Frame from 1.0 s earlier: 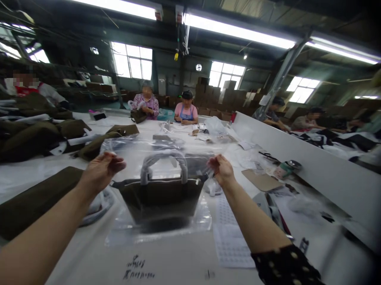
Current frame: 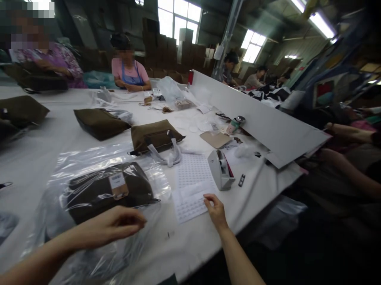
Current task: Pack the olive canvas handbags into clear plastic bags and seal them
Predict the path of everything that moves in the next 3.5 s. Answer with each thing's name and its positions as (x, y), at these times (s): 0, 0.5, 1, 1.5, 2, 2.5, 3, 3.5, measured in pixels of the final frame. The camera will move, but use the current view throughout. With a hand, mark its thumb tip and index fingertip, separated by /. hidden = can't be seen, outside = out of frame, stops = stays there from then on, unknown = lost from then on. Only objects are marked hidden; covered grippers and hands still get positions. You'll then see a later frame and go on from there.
right hand: (206, 199)/(204, 197) (200, 209)/(197, 205) (195, 210)/(194, 205) (194, 206)/(195, 208) (195, 203)/(194, 207) (192, 199)/(194, 201) (27, 206)/(53, 198) (52, 185)/(69, 182)

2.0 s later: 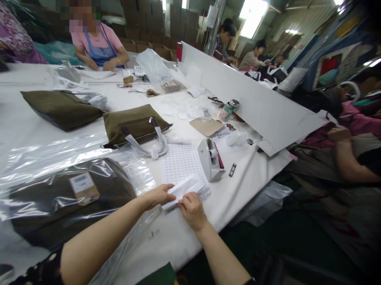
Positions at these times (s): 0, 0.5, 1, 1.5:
white sticker sheet: (185, 192) (174, 206) hidden hidden
left hand: (176, 199)/(180, 191) (153, 200)/(159, 187) (6, 268)/outside outside
right hand: (181, 201)/(180, 205) (175, 200)/(178, 202) outside outside/(2, 193)

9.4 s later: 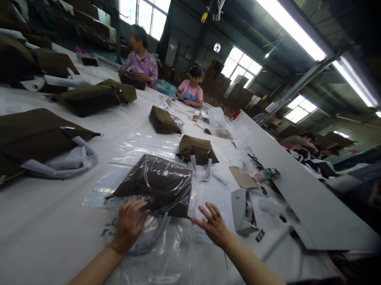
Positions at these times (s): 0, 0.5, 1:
clear plastic bag: (152, 214) (153, 211) (139, 212)
left hand: (148, 210)/(147, 202) outside/(152, 250) (81, 276)/(91, 279)
right hand: (202, 216)/(191, 216) (186, 227)/(181, 230) (140, 242)/(138, 246)

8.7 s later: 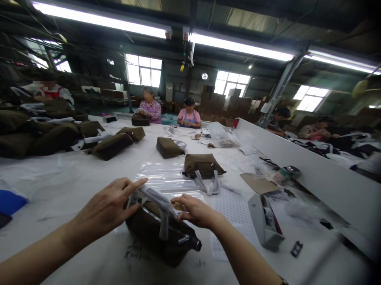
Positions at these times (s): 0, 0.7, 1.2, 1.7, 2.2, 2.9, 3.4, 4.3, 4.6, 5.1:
olive canvas handbag: (160, 231) (130, 259) (162, 212) (157, 245) (156, 246) (155, 246) (162, 237) stops
right hand: (175, 220)/(170, 204) (197, 243)/(193, 246) (183, 221)/(187, 211) (181, 250)/(193, 228) (189, 225)/(196, 211) (203, 212)/(204, 211) (216, 227)/(215, 229) (199, 231)/(198, 230) (219, 269)/(211, 270) (165, 239)/(159, 228)

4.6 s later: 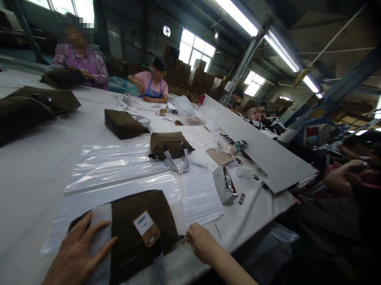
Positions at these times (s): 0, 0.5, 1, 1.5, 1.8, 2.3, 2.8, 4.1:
olive canvas handbag: (128, 237) (128, 237) (128, 237) (128, 237) (128, 234) (133, 205) stops
clear plastic bag: (113, 194) (113, 194) (113, 194) (113, 194) (113, 194) (127, 195) (127, 193) (122, 195)
left hand: (110, 237)/(108, 224) (98, 245)/(105, 222) (120, 234)/(124, 213) (121, 238)/(125, 215) (61, 232)/(69, 221) (92, 216)/(96, 214) (94, 197)/(94, 203) (85, 189)/(69, 195)
right hand: (196, 243)/(189, 246) (135, 245)/(125, 238) (134, 227)/(124, 216) (141, 221)/(139, 205) (162, 204)/(164, 187) (159, 196)/(155, 196) (157, 189)/(155, 192) (160, 180)/(158, 181)

